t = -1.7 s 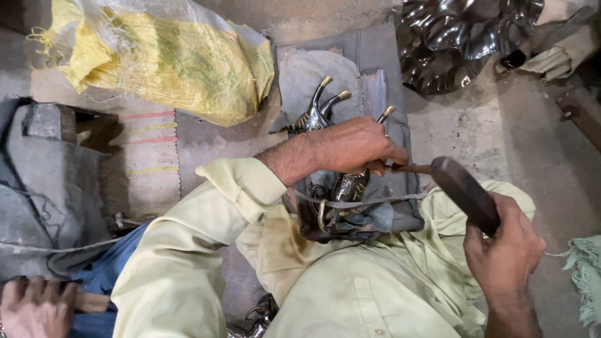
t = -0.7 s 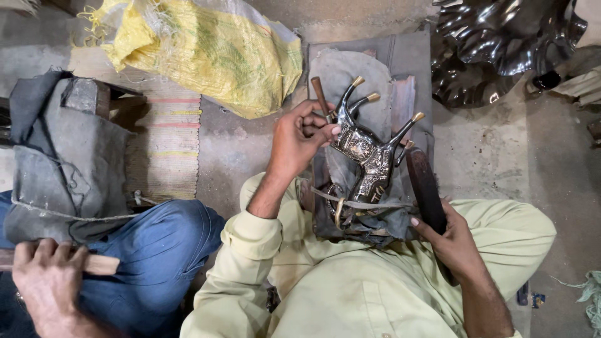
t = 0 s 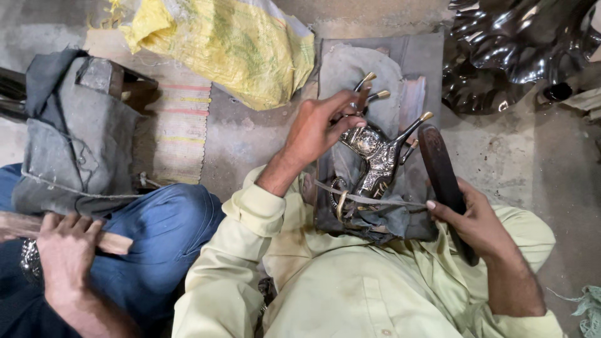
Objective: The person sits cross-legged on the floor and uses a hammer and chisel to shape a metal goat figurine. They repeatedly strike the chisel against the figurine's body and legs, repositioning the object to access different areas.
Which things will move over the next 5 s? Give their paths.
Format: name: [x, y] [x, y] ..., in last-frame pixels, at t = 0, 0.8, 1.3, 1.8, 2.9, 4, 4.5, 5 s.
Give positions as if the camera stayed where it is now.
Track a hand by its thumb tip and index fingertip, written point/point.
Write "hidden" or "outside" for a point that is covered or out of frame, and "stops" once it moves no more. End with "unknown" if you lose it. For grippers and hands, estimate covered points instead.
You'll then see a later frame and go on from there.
dark wooden mallet stick: [448, 192] [488, 99] [478, 106] [465, 93] [477, 107] [492, 83] [429, 104] [426, 106]
small chisel: [361, 103] [374, 103] [365, 102] [360, 107] [360, 119] [339, 126] hidden hidden
left hand: [363, 124]/[357, 101] [368, 123]/[368, 99] [364, 120]/[359, 102] [360, 123]/[356, 104] [345, 131]/[359, 113] [338, 131]/[342, 121] [342, 132]/[348, 127] [344, 136]/[344, 127]
right hand: [428, 206]/[432, 188] [479, 121]/[479, 83] [475, 121]/[476, 87] [469, 109]/[475, 77] [476, 120]/[478, 98] [481, 100]/[484, 76] [461, 108]/[431, 90] [463, 106]/[442, 88]

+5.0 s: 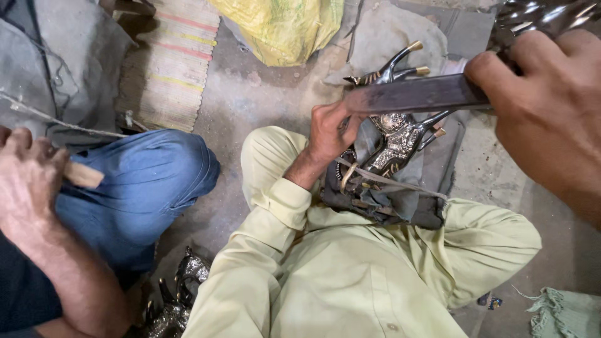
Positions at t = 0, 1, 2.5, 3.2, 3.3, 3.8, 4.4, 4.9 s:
metal goat figurine: [395, 127] [395, 127] [450, 144] [427, 125] [427, 123] [422, 122] [412, 101] [407, 110]
dark wooden mallet stick: [465, 91] [480, 93] [415, 253] stops
small chisel: hidden [335, 99] [370, 182] [367, 185] [366, 183] [364, 187] [390, 179] [384, 189]
left hand: [360, 111]/[364, 100] [352, 106]/[349, 101] [378, 195]/[379, 171] [377, 195]/[378, 179] [376, 192]/[376, 178] [373, 194]/[374, 175] [382, 181]/[391, 159] [371, 180]/[385, 164]
right hand: [507, 98]/[493, 74] [512, 105]/[498, 77] [421, 162]/[472, 112] [417, 146]/[436, 99] [413, 143]/[430, 97] [412, 144]/[434, 95] [426, 116]/[448, 87] [448, 120]/[454, 105]

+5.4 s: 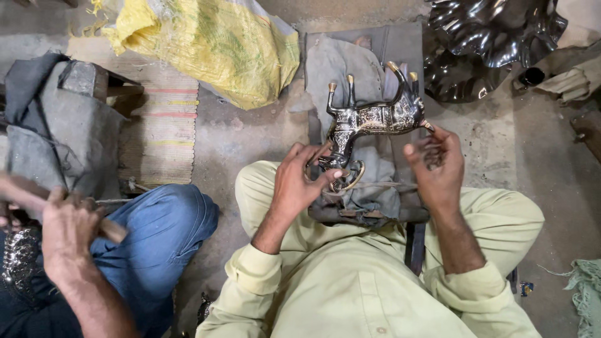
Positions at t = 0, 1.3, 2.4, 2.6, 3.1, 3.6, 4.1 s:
small chisel: [321, 161] [356, 192] [352, 189] [354, 180] [350, 177] [340, 190] [342, 142]
grey holding strap: [374, 185] [374, 185] [371, 168] [373, 154] [367, 192] [359, 232] [361, 143]
left hand: [339, 175]/[325, 149] [361, 202]/[359, 180] [346, 185]/[347, 168] [348, 183]/[349, 164] [350, 178]/[351, 162] [354, 193]/[349, 165] [350, 150]/[346, 137]
right hand: [408, 146]/[429, 128] [360, 167]/[364, 170] [365, 166]/[368, 157] [369, 154]/[370, 143] [365, 192]/[361, 188] [372, 248]/[361, 238] [373, 142]/[377, 132]

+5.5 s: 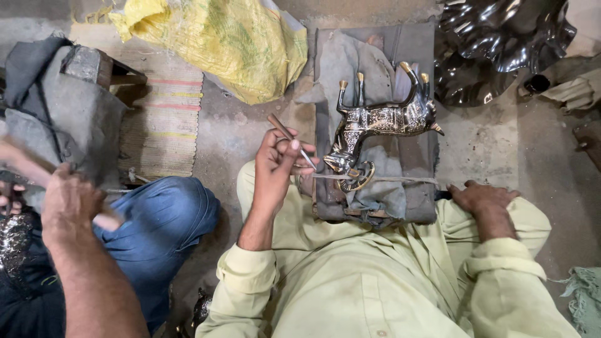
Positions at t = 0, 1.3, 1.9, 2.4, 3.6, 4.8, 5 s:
dark wooden mallet stick: [444, 195] [492, 162] [476, 145] [475, 139] [481, 134] [470, 136] [471, 138]
small chisel: [292, 142] [371, 116] [370, 127] [369, 126] [361, 121] [353, 129] [351, 131]
left hand: [296, 146]/[295, 136] [371, 128]/[379, 107] [365, 130]/[379, 118] [364, 132]/[376, 122] [356, 132]/[367, 115] [350, 138]/[361, 125] [348, 139]/[360, 125]
right hand: [443, 181]/[465, 180] [482, 168]/[473, 149] [493, 146]/[490, 125] [501, 145]/[500, 128] [494, 135]/[495, 111] [488, 141]/[487, 121] [486, 138]/[490, 124]

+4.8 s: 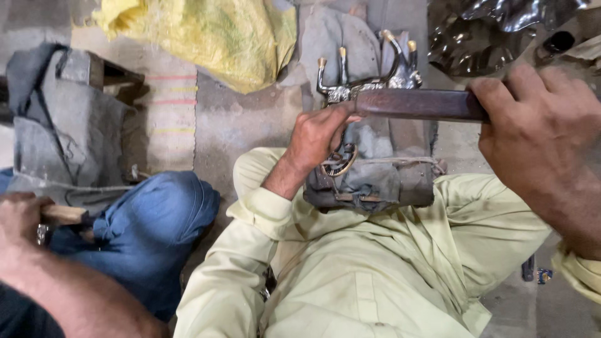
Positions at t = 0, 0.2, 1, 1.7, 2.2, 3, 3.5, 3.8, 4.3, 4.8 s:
dark wooden mallet stick: [465, 106] [466, 109] [481, 88] [468, 79] [448, 92] [467, 86] [467, 84] [457, 78] [465, 84] [463, 80]
small chisel: [346, 110] [345, 112] [344, 103] [336, 110] [330, 113] [333, 117] [333, 118] [340, 120] [335, 122] [334, 120]
left hand: [343, 120]/[353, 105] [343, 121]/[353, 105] [339, 118]/[347, 99] [342, 122]/[340, 103] [337, 125]/[331, 107] [336, 129]/[336, 113] [336, 130]/[335, 113] [336, 134]/[341, 115] [340, 133]/[335, 117] [341, 133]/[336, 114]
right hand: [492, 111]/[487, 88] [489, 108]/[491, 92] [482, 90]/[481, 75] [464, 80]/[459, 59] [434, 118]/[442, 85] [459, 90]/[456, 68] [459, 83]/[461, 70] [452, 83]/[455, 68] [455, 90]/[450, 69] [458, 84]/[451, 65]

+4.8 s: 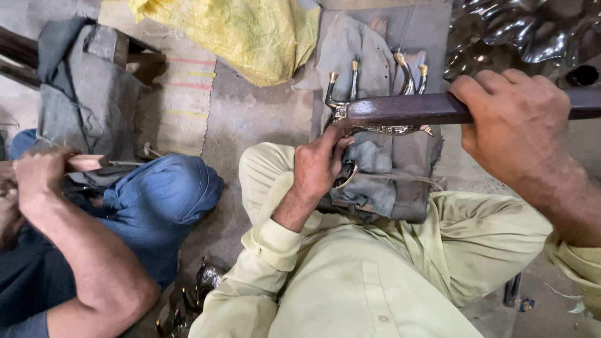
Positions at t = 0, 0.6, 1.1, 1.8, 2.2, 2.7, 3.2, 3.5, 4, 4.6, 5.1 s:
dark wooden mallet stick: [471, 108] [473, 102] [469, 106] [469, 107] [472, 119] [452, 142] [469, 132] [472, 143] [467, 141] [466, 144] [471, 143]
small chisel: [342, 127] [344, 129] [345, 133] [347, 136] [342, 137] [366, 133] [368, 135] [368, 140] [369, 143] [367, 145] [365, 146]
left hand: [347, 140]/[344, 121] [349, 141]/[346, 128] [343, 148]/[349, 130] [348, 148]/[349, 129] [349, 145]/[346, 130] [359, 153]/[360, 132] [357, 153]/[363, 129] [358, 155]/[364, 133] [358, 157]/[366, 137] [355, 161]/[365, 141] [352, 159]/[363, 140]
right hand: [466, 110]/[461, 92] [464, 106]/[457, 88] [461, 106]/[457, 89] [463, 111]/[462, 92] [466, 130]/[461, 107] [437, 163]/[453, 140] [463, 143]/[464, 117] [462, 146]/[473, 120] [464, 148]/[478, 122] [469, 152]/[480, 133] [472, 154]/[484, 131]

